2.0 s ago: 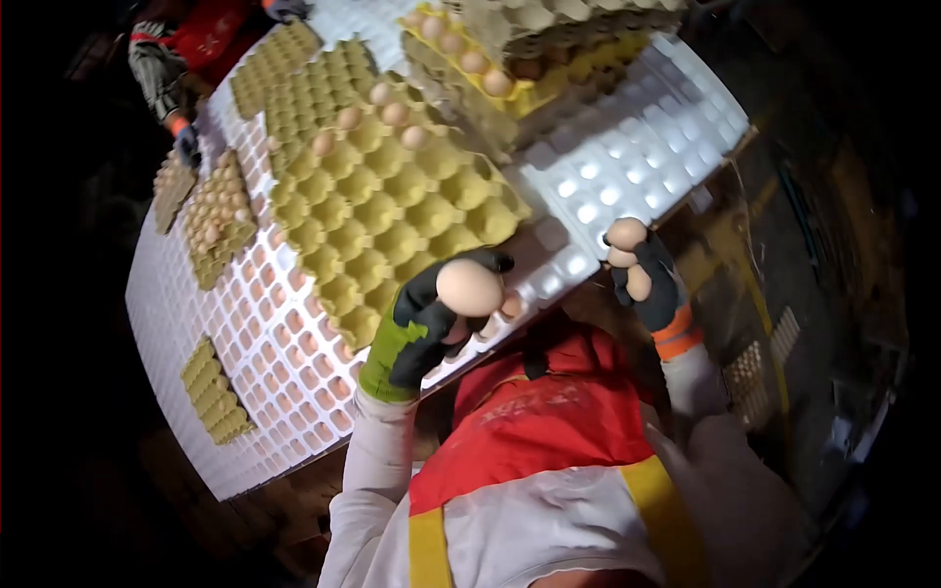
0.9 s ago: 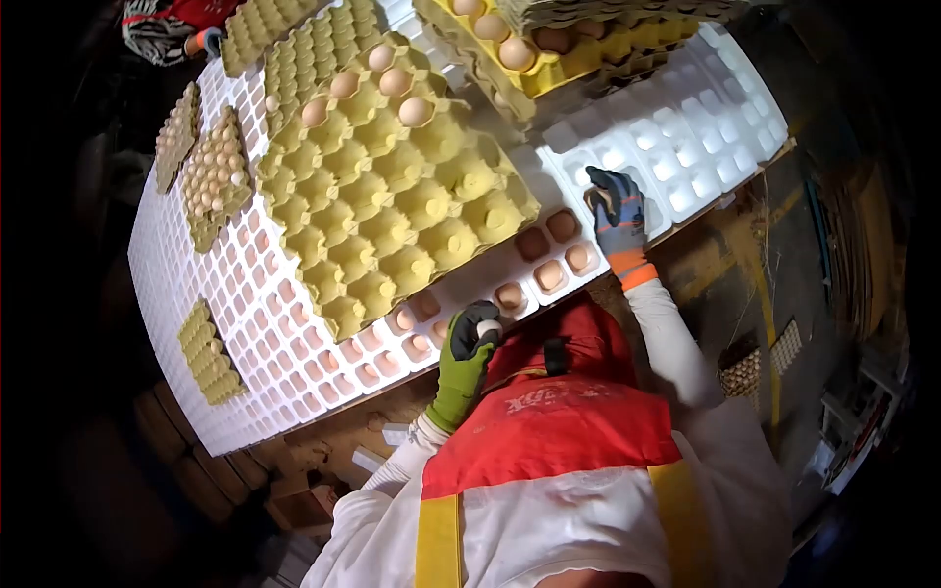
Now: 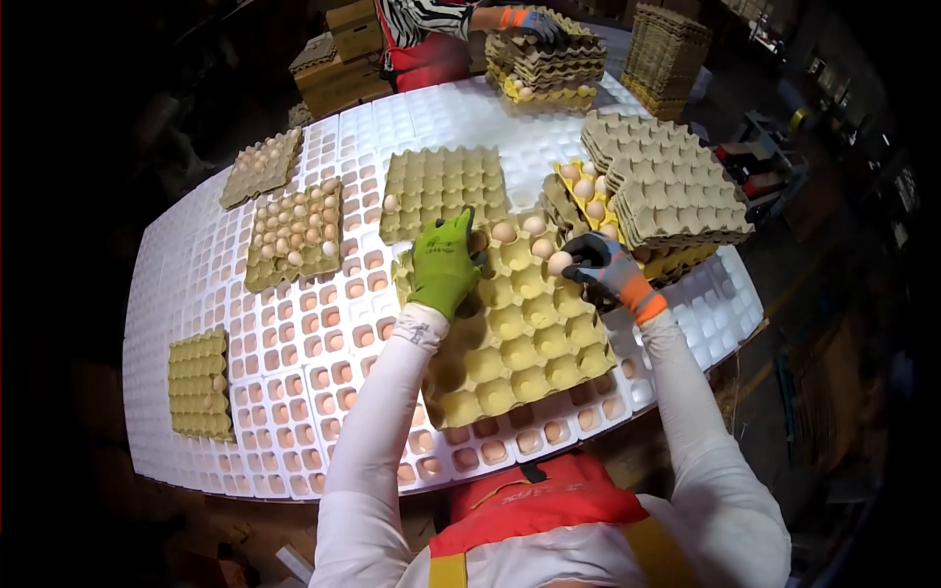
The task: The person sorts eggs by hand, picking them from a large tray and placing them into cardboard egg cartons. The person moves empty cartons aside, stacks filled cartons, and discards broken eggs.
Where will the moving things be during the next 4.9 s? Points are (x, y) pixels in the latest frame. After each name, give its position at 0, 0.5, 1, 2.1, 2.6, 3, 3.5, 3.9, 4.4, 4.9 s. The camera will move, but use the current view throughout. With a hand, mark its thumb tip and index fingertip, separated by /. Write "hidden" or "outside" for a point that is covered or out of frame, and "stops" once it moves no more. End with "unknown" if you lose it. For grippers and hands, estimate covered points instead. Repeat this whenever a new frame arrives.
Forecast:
yellow cardboard egg tray: (507, 326) (507, 326) (507, 326) (507, 326) (507, 326) (501, 313) (672, 145) (666, 169) stops
yellow cardboard tray with eggs: hidden hidden hidden hidden hidden hidden (517, 323) (517, 323) (490, 329) (483, 325)
handful of eggs: (553, 256) (559, 226) (536, 219) hidden hidden hidden hidden hidden hidden hidden
handful of eggs: (492, 232) (495, 229) (498, 212) hidden hidden hidden hidden hidden hidden hidden
left hand: (477, 255)/(473, 220) (484, 223)/(480, 205) (498, 216)/(499, 205) (655, 382)/(664, 364) (627, 416)/(639, 388) (448, 379)/(417, 361) (560, 236)/(534, 187) (360, 449)/(349, 430) (415, 386)/(412, 368) (412, 355)/(425, 337)
right hand: (570, 271)/(570, 247) (572, 234)/(567, 221) (540, 223)/(536, 204) (659, 367)/(668, 352) (643, 326)/(645, 313) (601, 363)/(619, 319) (754, 202)/(756, 187) (752, 205)/(756, 189) (586, 343)/(588, 311) (575, 299)/(552, 297)

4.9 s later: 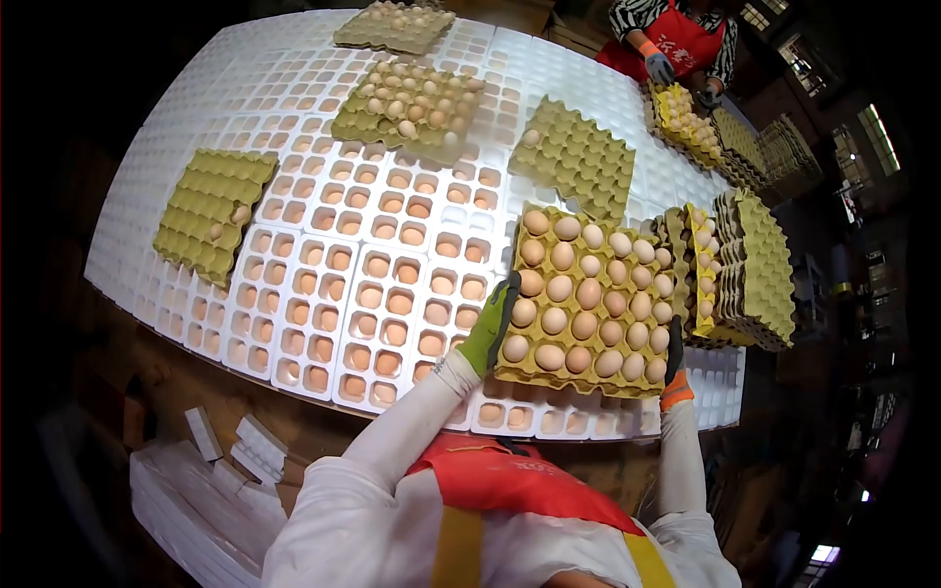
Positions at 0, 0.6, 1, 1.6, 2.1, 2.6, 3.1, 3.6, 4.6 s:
yellow cardboard tray with eggs: (588, 301) (353, 305) (341, 300) stops
olive cardboard egg tray: (573, 157) (573, 157) (573, 157) (573, 157) (573, 157) (573, 157) (573, 157) (575, 160) (301, 81)
brown egg: (532, 251) (532, 251) (532, 251) (280, 261) (282, 266) (256, 263) (489, 180) (488, 169) (249, 110)
left hand: (509, 293)/(523, 282) (250, 310)/(263, 290) (243, 279)/(240, 256) (251, 247)/(260, 235) (254, 259)/(265, 237) (253, 253)/(264, 229) (531, 161)/(535, 149) (514, 158)/(509, 155) (162, 276)/(163, 264)
right hand: (678, 325)/(654, 311) (442, 349)/(445, 322) (445, 312)/(450, 292) (444, 300)/(446, 277) (401, 304)/(404, 274) (450, 295)/(454, 265) (598, 236)/(594, 224) (614, 207)/(626, 203) (338, 96)/(348, 90)

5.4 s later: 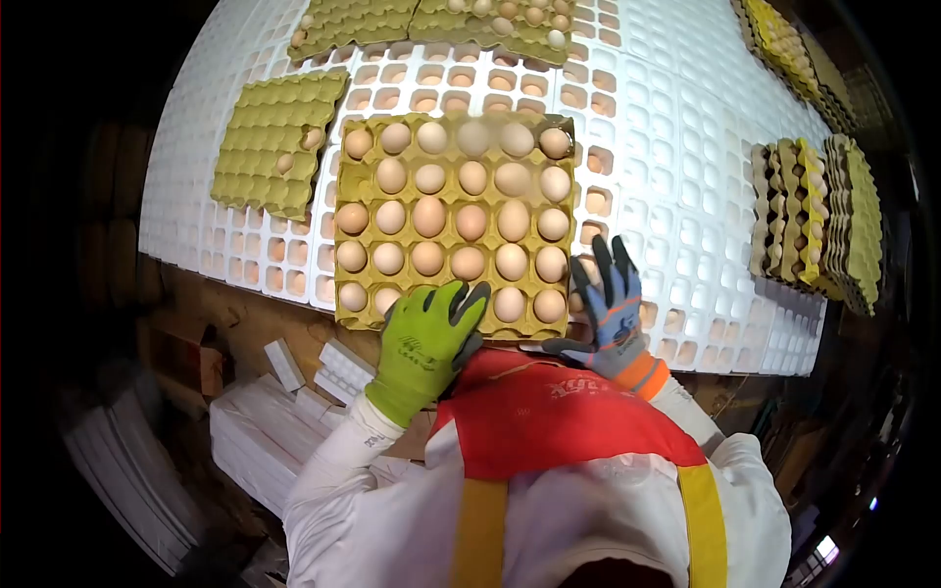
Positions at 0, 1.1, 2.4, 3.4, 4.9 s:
handful of eggs: hidden (466, 285) (649, 240) hidden hidden
handful of eggs: hidden (565, 258) (672, 253) hidden hidden
handful of eggs: hidden hidden hidden (615, 191) (560, 179)
left hand: (469, 327)/(476, 296) (491, 289)/(492, 252) (655, 260)/(663, 237) (529, 247)/(533, 202) (463, 155)/(467, 129)
right hand: (553, 322)/(567, 257) (552, 287)/(556, 249) (672, 259)/(673, 238) (581, 210)/(588, 162) (565, 174)/(534, 139)

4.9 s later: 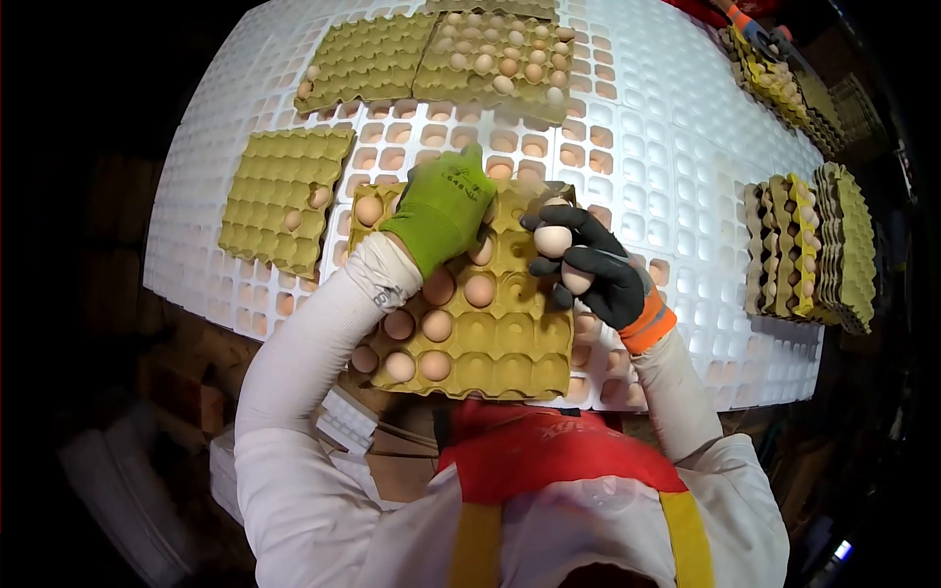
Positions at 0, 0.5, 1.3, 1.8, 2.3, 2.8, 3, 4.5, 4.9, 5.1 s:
handful of eggs: hidden (392, 219) (383, 264) (338, 282) (348, 290) (658, 368) (668, 336) hidden hidden hidden
handful of eggs: (563, 256) (571, 174) (574, 96) (590, 158) (467, 205) (683, 323) (702, 300) hidden hidden hidden
handful of eggs: hidden hidden hidden hidden hidden hidden hidden hidden (392, 372) (341, 361)
handful of eggs: hidden hidden hidden hidden hidden hidden hidden hidden (459, 337) (421, 326)
left hand: (469, 227)/(473, 201) (369, 219)/(392, 196) (347, 267)/(386, 236) (289, 284)/(331, 244) (303, 289)/(348, 259) (653, 365)/(656, 362) (666, 339)/(664, 329) (508, 413)/(513, 390) (386, 390)/(386, 358) (368, 373)/(356, 327)
right hand: (568, 252)/(539, 217) (485, 260)/(481, 233) (554, 97)/(564, 85) (552, 155)/(546, 133) (470, 225)/(459, 197) (676, 329)/(687, 311) (693, 311)/(707, 291) (571, 340)/(565, 312) (454, 375)/(451, 323) (428, 346)/(427, 314)

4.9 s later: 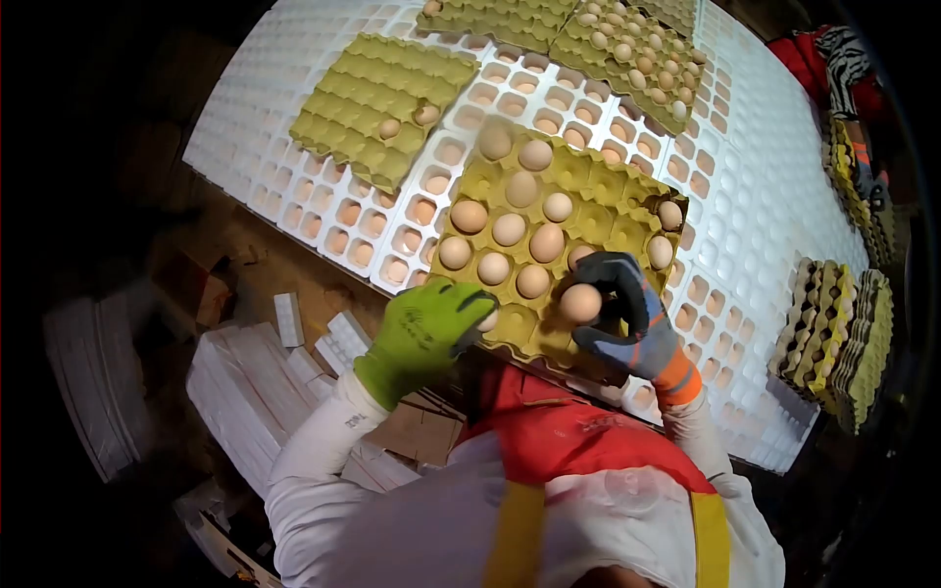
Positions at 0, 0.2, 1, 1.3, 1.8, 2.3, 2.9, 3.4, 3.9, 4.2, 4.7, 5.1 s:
handful of eggs: (484, 316) (442, 289) (533, 244) (565, 229) (665, 216) (717, 211) hidden hidden hidden hidden hidden hidden
handful of eggs: (581, 301) (528, 278) (616, 282) (669, 347) (735, 274) (760, 248) hidden hidden hidden hidden hidden hidden
handful of eggs: hidden hidden hidden hidden hidden hidden hidden (448, 294) (433, 301) (425, 266) (422, 260) (464, 214)
handful of eggs: hidden hidden hidden hidden hidden hidden hidden (564, 203) (505, 225) (586, 206) (571, 191) (649, 246)
left hand: (467, 333)/(485, 300) (466, 311)/(477, 258) (542, 242)/(564, 213) (559, 261)/(577, 222) (727, 281)/(738, 260) (716, 216)/(718, 197) (763, 305)/(778, 286) (459, 299)/(425, 272) (438, 311)/(420, 292) (439, 265)/(422, 250) (437, 259)/(422, 248) (463, 228)/(472, 190)
right hand: (563, 337)/(576, 284) (525, 300)/(539, 268) (606, 297)/(612, 264) (686, 344)/(659, 326) (734, 278)/(739, 269) (754, 236)/(756, 221) (726, 222)/(726, 209) (563, 219)/(580, 191) (497, 248)/(511, 205) (576, 200)/(567, 164) (568, 191)/(564, 170) (682, 227)/(650, 216)

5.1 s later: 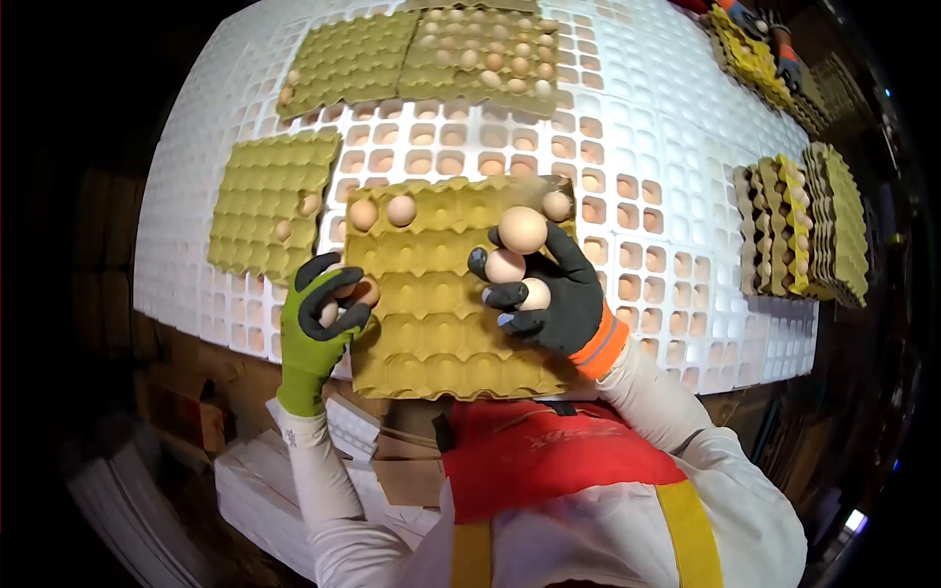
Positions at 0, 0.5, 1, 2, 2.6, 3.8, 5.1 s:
yellow cardboard tray with eggs: (459, 288) (459, 288) (459, 288) (459, 288) (459, 288) (459, 288) (439, 294)
handful of eggs: (346, 300) (431, 243) hidden hidden hidden hidden hidden
handful of eggs: (518, 260) (665, 218) (657, 146) hidden hidden hidden hidden
pale brown egg: (401, 210) (401, 210) (401, 210) (401, 210) (400, 194) (658, 129) hidden
left hand: (351, 311)/(345, 275) (454, 268)/(437, 221) (643, 155)/(646, 136) (786, 213)/(790, 198) (354, 232)/(365, 188) (620, 112)/(610, 96) (307, 379)/(311, 340)
right hand: (548, 224)/(504, 232) (666, 213)/(659, 207) (656, 152)/(656, 139) (611, 104)/(606, 95) (411, 199)/(396, 173) (668, 139)/(667, 122) (576, 303)/(567, 276)

